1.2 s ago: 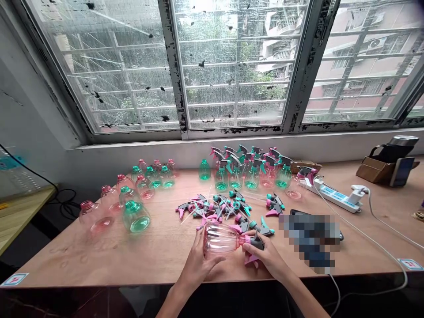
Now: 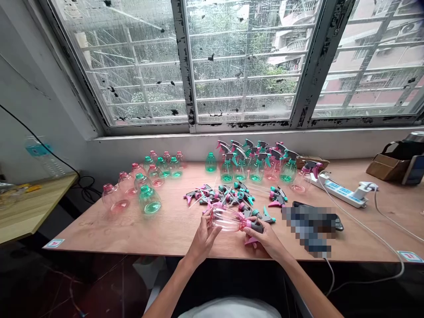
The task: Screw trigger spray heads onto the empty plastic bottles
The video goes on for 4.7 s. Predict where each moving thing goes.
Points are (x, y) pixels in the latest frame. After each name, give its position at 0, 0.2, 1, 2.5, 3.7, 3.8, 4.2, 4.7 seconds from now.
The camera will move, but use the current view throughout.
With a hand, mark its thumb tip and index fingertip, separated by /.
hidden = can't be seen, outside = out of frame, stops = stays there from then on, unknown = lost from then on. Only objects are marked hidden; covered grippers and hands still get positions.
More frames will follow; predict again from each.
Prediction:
left hand: (219, 225)/(217, 216) (223, 227)/(218, 211) (227, 239)/(215, 206) (227, 238)/(214, 204) (226, 238)/(213, 205) (227, 239)/(213, 205) (226, 240)/(214, 205) (219, 228)/(222, 209)

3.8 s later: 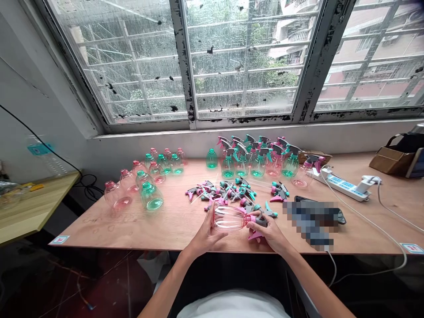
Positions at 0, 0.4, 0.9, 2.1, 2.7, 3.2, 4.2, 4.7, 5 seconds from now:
pink translucent bottle: (229, 218) (229, 219) (229, 217) (224, 219) (225, 216) (224, 216) (222, 217) stops
left hand: (229, 233)/(215, 200) (228, 234)/(215, 200) (221, 222)/(224, 204) (222, 234)/(210, 201) (224, 229)/(209, 201) (222, 228)/(210, 201) (220, 232)/(209, 202) (213, 222)/(212, 204) (216, 226)/(209, 204)
right hand: (248, 223)/(249, 218) (247, 223)/(248, 218) (248, 220)/(249, 217) (240, 220)/(241, 218) stops

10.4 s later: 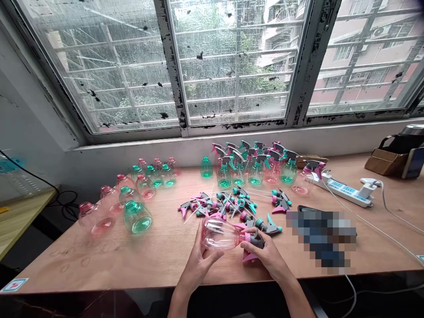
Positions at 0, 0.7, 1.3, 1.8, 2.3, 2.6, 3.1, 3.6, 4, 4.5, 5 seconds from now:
pink translucent bottle: (221, 235) (221, 234) (222, 233) (223, 233) (222, 233) (222, 235) (221, 235) (223, 233) (224, 230) (218, 231) (212, 242)
pink and grey trigger spray head: (254, 241) (254, 241) (255, 241) (255, 241) (255, 241) (255, 241) (253, 242) (254, 240) (255, 238) (250, 243) (248, 250)
left hand: (220, 247)/(204, 217) (220, 245)/(206, 217) (221, 248)/(206, 217) (220, 246)/(207, 217) (220, 247)/(206, 217) (220, 246)/(208, 219) (219, 245)/(207, 218) (218, 243)/(209, 218) (217, 242)/(211, 223) (209, 240)/(202, 220) (205, 242)/(198, 218)
right hand: (240, 242)/(243, 236) (242, 239)/(244, 234) (244, 238)/(244, 235) (244, 236)/(245, 234) (244, 238)/(245, 236) (243, 238)/(244, 235) (241, 241)/(243, 238) (243, 236)/(244, 240) (247, 226)/(245, 242) (240, 237)/(240, 246) (234, 253)/(235, 249)

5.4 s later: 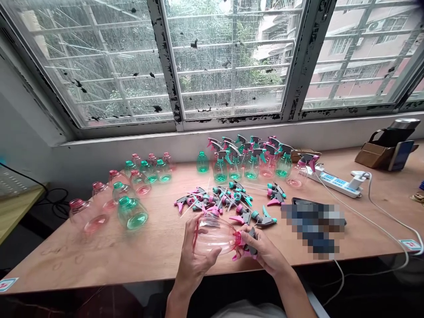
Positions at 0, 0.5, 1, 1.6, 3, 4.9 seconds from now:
pink translucent bottle: (214, 236) (284, 169) (278, 171) (280, 171) (282, 174) (282, 174)
pink and grey trigger spray head: (247, 242) (313, 183) (288, 162) (285, 157) (290, 160) (290, 160)
pink translucent bottle: (89, 217) (89, 217) (89, 217) (89, 217) (90, 219) (222, 239)
pink and grey trigger spray head: (276, 196) (276, 196) (276, 196) (276, 196) (266, 187) (255, 240)
left hand: (217, 245)/(201, 216) (227, 245)/(217, 218) (226, 242)/(222, 222) (226, 241)/(227, 227) (95, 213)/(85, 208) unknown
right hand: (240, 233)/(239, 241) (291, 179)/(304, 177) (285, 168)/(288, 166) (283, 157)/(290, 156) (262, 188)/(261, 175) (246, 237)/(244, 233)

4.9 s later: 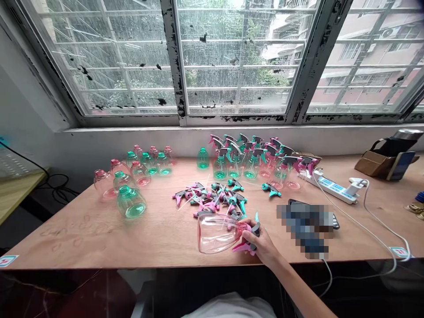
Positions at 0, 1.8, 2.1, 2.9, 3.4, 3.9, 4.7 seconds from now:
right hand: (241, 232)/(239, 228) (242, 232)/(241, 230) (236, 238)/(236, 232) (233, 233)/(236, 232) (233, 236)/(235, 234) stops

